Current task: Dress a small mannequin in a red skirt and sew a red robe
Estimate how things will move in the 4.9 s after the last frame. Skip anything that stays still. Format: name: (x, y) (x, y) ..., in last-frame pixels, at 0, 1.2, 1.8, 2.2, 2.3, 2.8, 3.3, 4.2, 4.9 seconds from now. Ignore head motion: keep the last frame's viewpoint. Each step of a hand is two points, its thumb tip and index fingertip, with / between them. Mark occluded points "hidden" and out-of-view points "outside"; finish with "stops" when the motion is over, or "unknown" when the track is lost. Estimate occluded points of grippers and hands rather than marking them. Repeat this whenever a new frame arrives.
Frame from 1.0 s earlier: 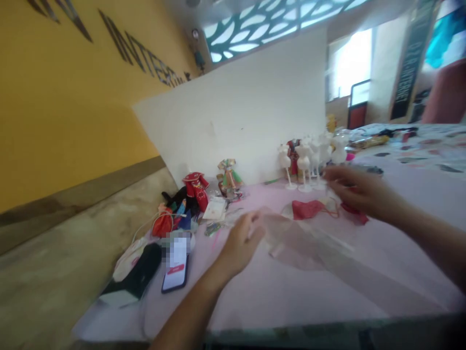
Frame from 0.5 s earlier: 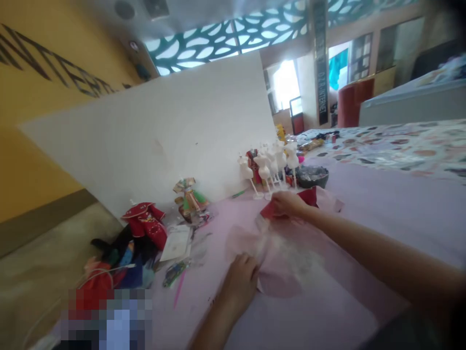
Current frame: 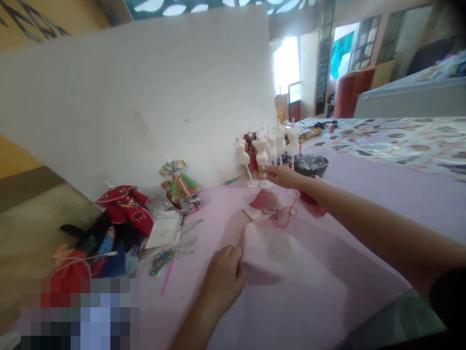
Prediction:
thin pink-red ribbon: (285, 211) (284, 208) (271, 218) (285, 210) (292, 200) (288, 189) (286, 193) stops
left hand: (237, 267)/(240, 269) (237, 273)/(239, 272) (237, 272)/(240, 272) (237, 273)/(240, 274) (238, 273)/(240, 274) (240, 273)/(242, 274) (247, 274)/(248, 270) (200, 236)/(205, 246) (126, 248)/(151, 254)
right hand: (269, 177)/(263, 176) (287, 201)/(288, 204) (277, 222)/(275, 224) (291, 209)/(290, 209) (292, 196)/(291, 196) (290, 179)/(286, 173) (277, 247)/(284, 251) (271, 226)/(272, 225) outside/(201, 293)

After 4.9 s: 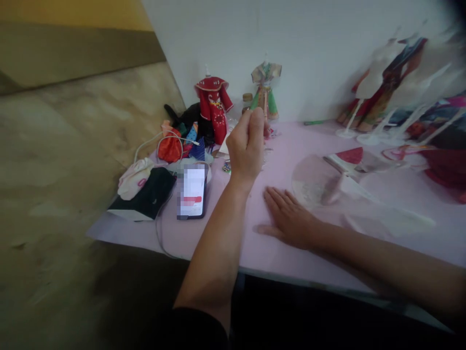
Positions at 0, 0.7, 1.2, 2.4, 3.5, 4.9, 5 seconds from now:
small white mannequin: (397, 99) (397, 99) (397, 99) (397, 99) (396, 92) (378, 140) (360, 148)
red and sheer pink wrap skirt: (346, 194) (346, 194) (346, 194) (346, 194) (354, 197) (350, 207) (354, 209)
left hand: (259, 106)/(268, 130) (254, 108)/(266, 130) (253, 111)/(264, 133) (274, 123)/(277, 142) (311, 183)/(310, 182) (325, 186)/(316, 181) (325, 189)/(316, 187)
right hand: (259, 231)/(263, 195) (263, 237)/(267, 198) (260, 237)/(264, 199) (247, 221)/(258, 191) (409, 79)/(428, 66) (380, 139)/(372, 143) (361, 148)/(357, 151)

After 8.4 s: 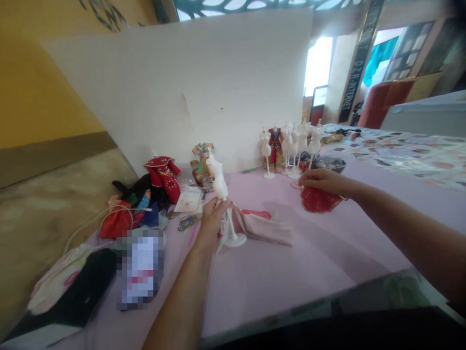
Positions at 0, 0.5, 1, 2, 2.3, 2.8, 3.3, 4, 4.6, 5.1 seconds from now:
small white mannequin: (221, 192) (222, 191) (223, 191) (220, 190) (235, 196) (249, 193) (243, 204) (233, 196) (229, 199) (226, 200)
red and sheer pink wrap skirt: (256, 227) (257, 226) (257, 228) (250, 219) (258, 228) (253, 231) (253, 230) (249, 228) (251, 230) (260, 218)
small red garment piece with white trim: (317, 198) (314, 177) (322, 182) stops
left hand: (232, 201)/(228, 205) (231, 201)/(228, 206) (232, 202)/(230, 205) (229, 201)/(229, 204) (242, 207)/(241, 211) (242, 209)/(236, 214) (232, 205)/(228, 210) (224, 196)/(223, 198) (236, 205)/(231, 198) (230, 202)/(227, 195)
right hand: (301, 183)/(302, 186) (305, 165)/(306, 164) (320, 161)/(318, 158) (261, 198)/(266, 196) (240, 191)/(238, 190) (238, 179)/(252, 185) (231, 190)/(244, 194) (220, 195)/(235, 189) (244, 215)/(251, 218) unknown

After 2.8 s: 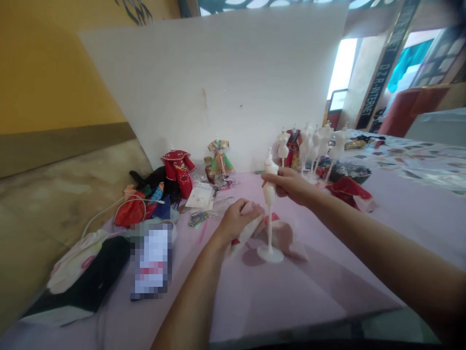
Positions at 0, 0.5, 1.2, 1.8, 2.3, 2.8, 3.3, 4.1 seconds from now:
small white mannequin: (270, 194) (263, 205) (252, 196) (248, 198) (244, 199) (255, 207) (261, 209) (272, 210)
red and sheer pink wrap skirt: (271, 234) (271, 233) (268, 231) (268, 234) (281, 221) (288, 214) (286, 213) (271, 215)
left hand: (260, 210)/(253, 215) (249, 205)/(244, 209) (243, 195)/(241, 197) (254, 206)/(249, 197) (249, 202)/(245, 194) (261, 209)/(257, 201) (267, 213)/(262, 204) (242, 196)/(240, 200)
right hand: (259, 179)/(273, 186) (250, 189)/(263, 195) (240, 193)/(254, 188) (262, 216)/(268, 220) unknown

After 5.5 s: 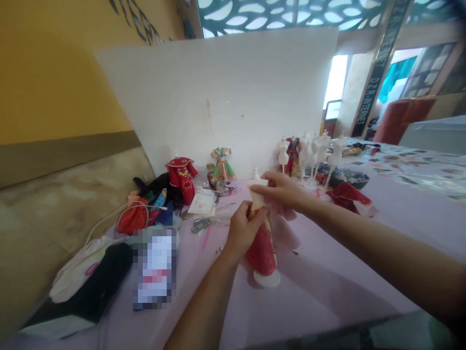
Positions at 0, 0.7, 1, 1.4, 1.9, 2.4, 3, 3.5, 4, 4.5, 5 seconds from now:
small white mannequin: (260, 212) (257, 216) (258, 218) (255, 217) (261, 219) (266, 222) (267, 219) (273, 224) (273, 232) (266, 225) (259, 216)
red and sheer pink wrap skirt: (266, 243) (259, 253) (259, 254) (261, 251) (268, 249) (270, 253) (270, 250) (276, 245) (275, 254) (273, 245) (272, 239)
left hand: (265, 208)/(260, 209) (267, 214)/(263, 204) (268, 215)/(265, 204) (266, 209)/(262, 201) (270, 212)/(266, 206) (274, 215)/(268, 213) (270, 212)/(268, 210) (267, 209)/(261, 206) (267, 211)/(265, 212) (274, 214)/(268, 205) (262, 212)/(260, 200)
right hand: (249, 187)/(265, 190) (276, 206)/(287, 209) (277, 202)/(285, 202) (272, 201)/(275, 200) (262, 187)/(267, 192) (258, 189)/(280, 190) (262, 186)/(281, 193) (266, 187)/(284, 194) (265, 192)/(277, 201) (257, 190)/(278, 197) (309, 206)/(322, 208)

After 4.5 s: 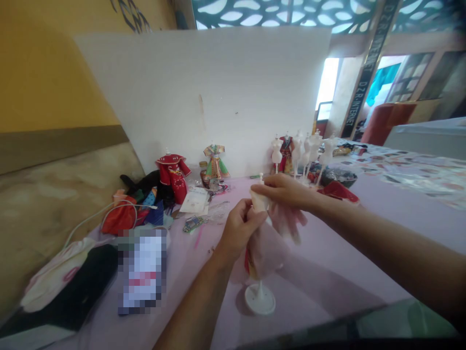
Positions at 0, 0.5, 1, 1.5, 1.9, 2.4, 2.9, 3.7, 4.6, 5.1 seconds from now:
small white mannequin: (260, 224) (252, 214) (277, 200) (269, 212) (291, 227) (294, 229) (301, 233) stops
red and sheer pink wrap skirt: (267, 243) (266, 238) (315, 242) (311, 278) (312, 261) (311, 258) (310, 257) (310, 260) (302, 258) (304, 254)
left hand: (268, 212)/(262, 203) (256, 210)/(253, 199) (270, 212)/(275, 197) (277, 222)/(276, 216) (305, 237)/(308, 230) (286, 237)/(291, 225) (275, 227)/(281, 231) (306, 260)/(308, 237) (302, 236)/(295, 230) (303, 238)/(301, 225)
right hand: (251, 188)/(271, 195) (303, 204)/(314, 206) (351, 229)/(359, 225) (361, 274)/(341, 263) (368, 252)/(358, 242) (319, 234)/(311, 229) (317, 244)/(318, 243) (320, 247)/(313, 244) stops

